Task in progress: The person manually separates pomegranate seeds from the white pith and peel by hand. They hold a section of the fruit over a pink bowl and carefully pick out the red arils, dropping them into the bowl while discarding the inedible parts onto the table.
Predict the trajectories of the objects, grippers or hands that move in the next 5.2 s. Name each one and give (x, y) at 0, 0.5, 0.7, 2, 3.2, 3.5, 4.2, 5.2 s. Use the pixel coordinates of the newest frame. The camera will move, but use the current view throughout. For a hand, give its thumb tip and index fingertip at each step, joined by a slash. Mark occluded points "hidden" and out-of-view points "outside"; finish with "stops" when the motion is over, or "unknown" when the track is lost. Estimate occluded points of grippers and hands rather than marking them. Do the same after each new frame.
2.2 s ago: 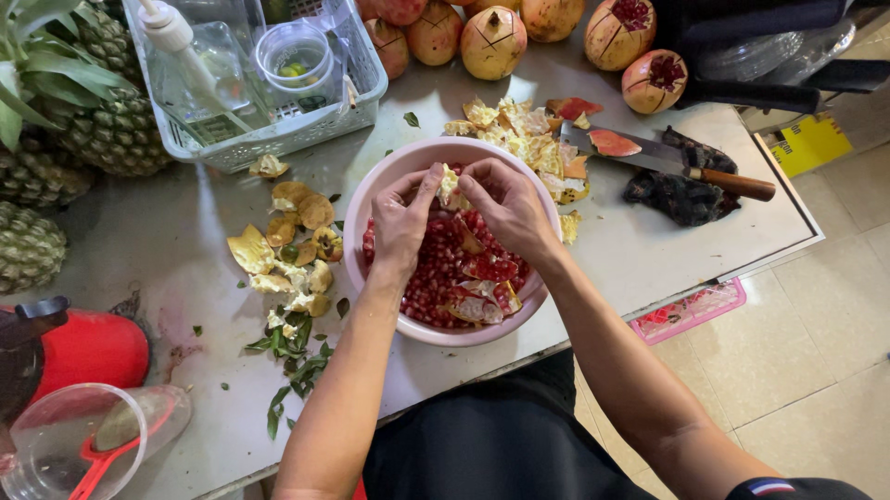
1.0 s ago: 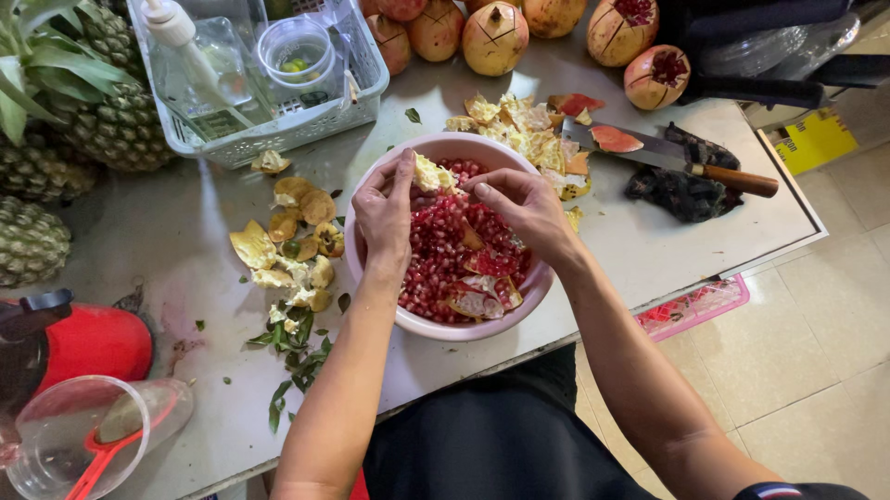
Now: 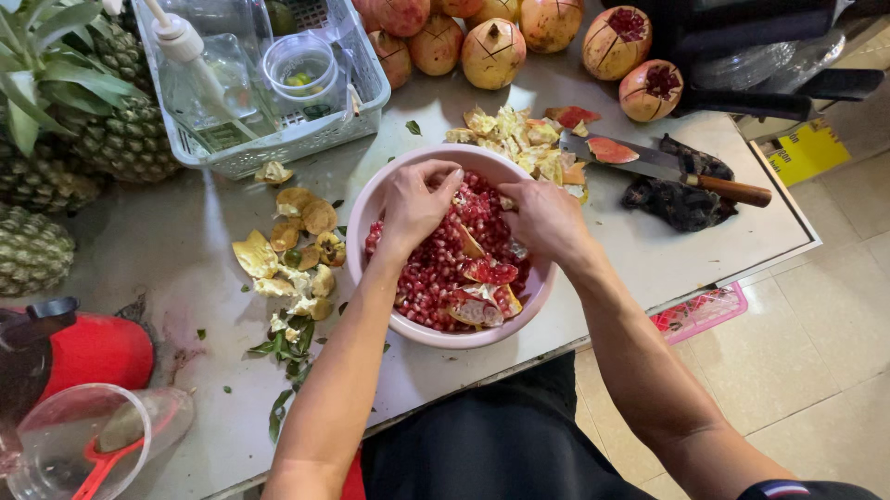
pomegranate section with red seeds: (517, 227) (516, 222) (482, 201) (468, 198) (452, 179) stops
left hand: (458, 174)/(453, 168) (455, 171)/(457, 161) (455, 167)/(460, 175) (442, 177)/(453, 182) (443, 177)/(442, 166) (441, 176)/(439, 167) (452, 185)/(445, 163) (437, 179)/(434, 162)
right hand: (511, 218)/(504, 195) (515, 204)/(520, 180) (495, 187)/(502, 160) (491, 163)/(481, 173) (459, 168)/(459, 152) (458, 169)/(458, 152) (470, 174)/(466, 158) (454, 201)/(455, 161)

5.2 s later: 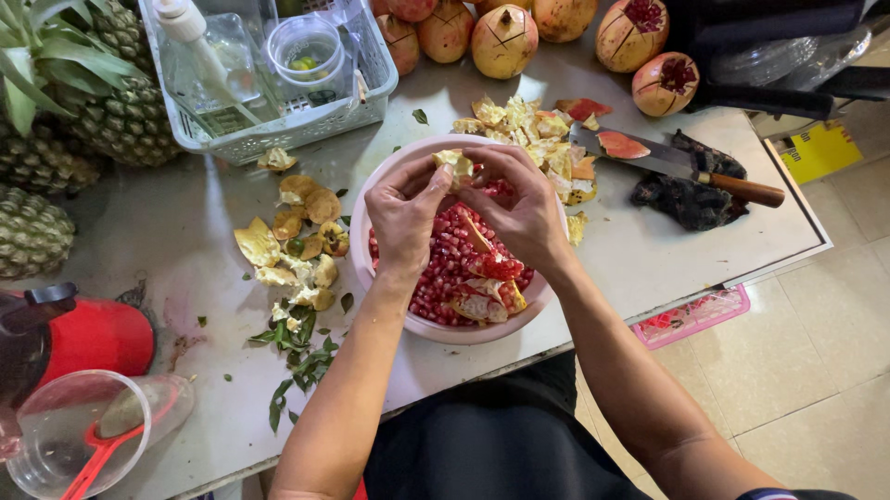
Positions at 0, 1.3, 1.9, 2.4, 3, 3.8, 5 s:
pomegranate section with red seeds: (458, 168) (464, 185) (455, 179) (467, 180) (462, 186) (455, 178) (448, 183)
large pink-orange rind piece: hidden (480, 160) (492, 169) (513, 159) (645, 195) stops
left hand: (446, 171)/(442, 153) (430, 146)/(456, 156) (444, 151)/(456, 162) (486, 173)/(493, 151) (430, 143)/(490, 177) (428, 142)/(448, 159) (425, 142)/(441, 162)
right hand: (463, 194)/(465, 153) (474, 174)/(469, 172) (468, 174)/(466, 169) (525, 148)/(513, 147) (484, 201)/(478, 153) (470, 174)/(465, 175) (474, 221)/(473, 188)

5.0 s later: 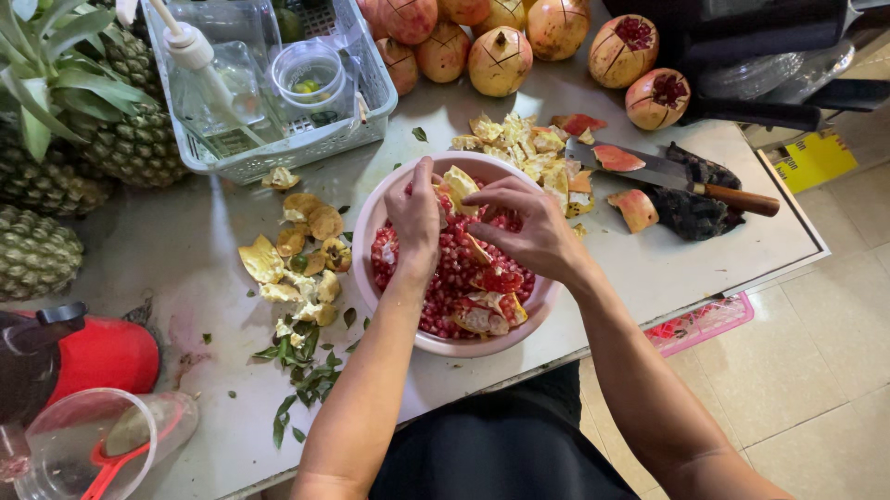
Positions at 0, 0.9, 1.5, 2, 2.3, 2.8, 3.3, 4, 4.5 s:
pomegranate section with red seeds: (448, 199) (459, 194) (467, 195) (471, 187) (463, 192) (481, 241) (488, 265) (509, 193) (487, 195)
small yellowish rind piece: (460, 187) (484, 193) (554, 170) hidden hidden hidden hidden hidden hidden
thin white membrane piece: hidden hidden hidden hidden (469, 206) (564, 209) (576, 154) stops
left hand: (425, 160)/(441, 179) (460, 159)/(472, 164) (445, 161)/(473, 171) (461, 171)/(477, 159) (440, 160)/(464, 151) (474, 225)/(484, 224) (499, 265)/(494, 246) (516, 197)/(514, 179) (491, 202)/(493, 184)
right hand: (474, 235)/(472, 203) (498, 190)/(490, 177) (530, 168)/(530, 143) (481, 201)/(480, 176) (484, 216)/(486, 201) (555, 203)/(562, 179) (510, 252)/(504, 247) (540, 184)/(523, 181) (506, 197)/(504, 188)

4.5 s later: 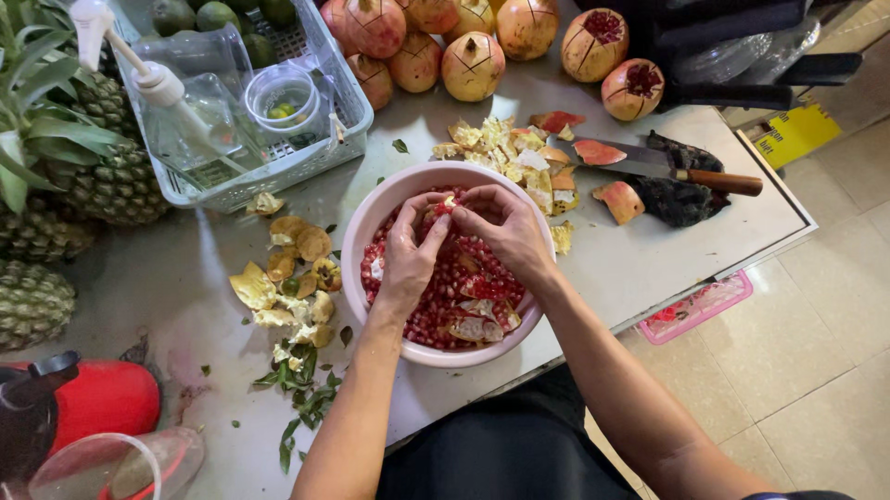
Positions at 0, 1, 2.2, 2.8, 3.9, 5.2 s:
left hand: (446, 218)/(447, 199) (461, 231)/(451, 195) (453, 238)/(428, 173) (454, 241)/(436, 177) (463, 247)/(451, 191) (443, 223)/(432, 181)

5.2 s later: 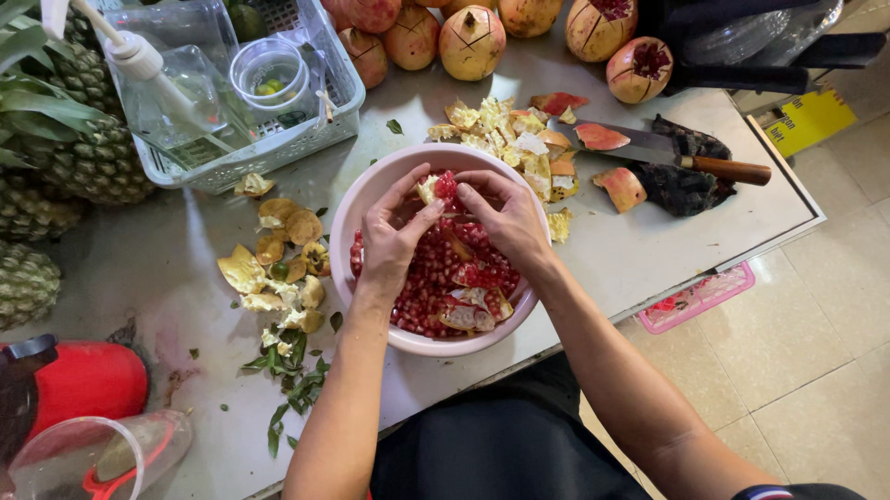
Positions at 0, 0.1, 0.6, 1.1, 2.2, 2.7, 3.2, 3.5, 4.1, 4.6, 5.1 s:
left hand: (440, 206)/(429, 164) (439, 208)/(429, 163) (440, 211)/(434, 168) (440, 210)/(433, 165) (438, 203)/(431, 172) (441, 204)/(433, 175) (437, 199)/(425, 178) (441, 204)/(434, 179) (439, 204)/(432, 172) (446, 213)/(435, 174) (451, 212)/(434, 185)

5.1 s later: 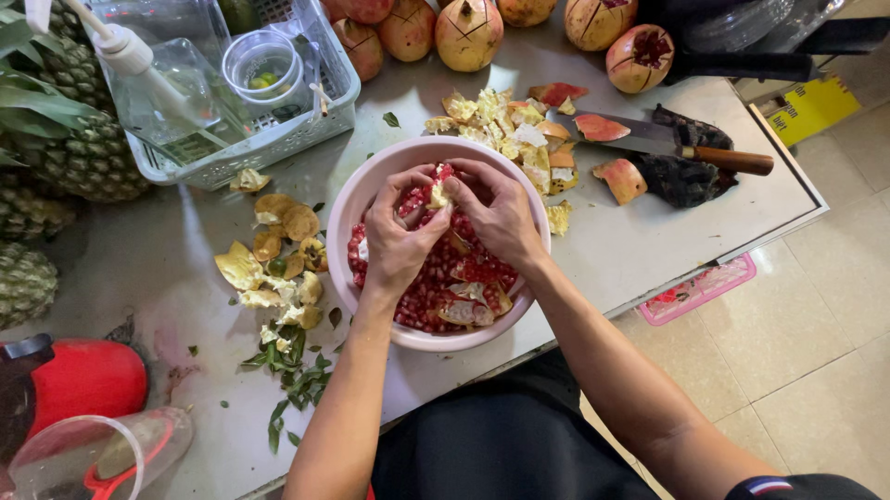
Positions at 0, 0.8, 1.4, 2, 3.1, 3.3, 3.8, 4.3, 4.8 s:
left hand: (448, 207)/(431, 181) (458, 216)/(443, 191) (457, 218)/(442, 193) (427, 201)/(414, 177) (424, 189)/(435, 180) (414, 188)/(422, 171) (412, 184)/(423, 172) (432, 189)/(431, 171) (435, 200)/(436, 174)
right hand: (450, 184)/(449, 164) (456, 179)/(455, 169) (461, 174)/(453, 173) (476, 166)/(452, 164) (465, 173)/(454, 165) (453, 188)/(451, 163) (443, 198)/(440, 169) (449, 187)/(446, 162) (450, 186)/(443, 172)

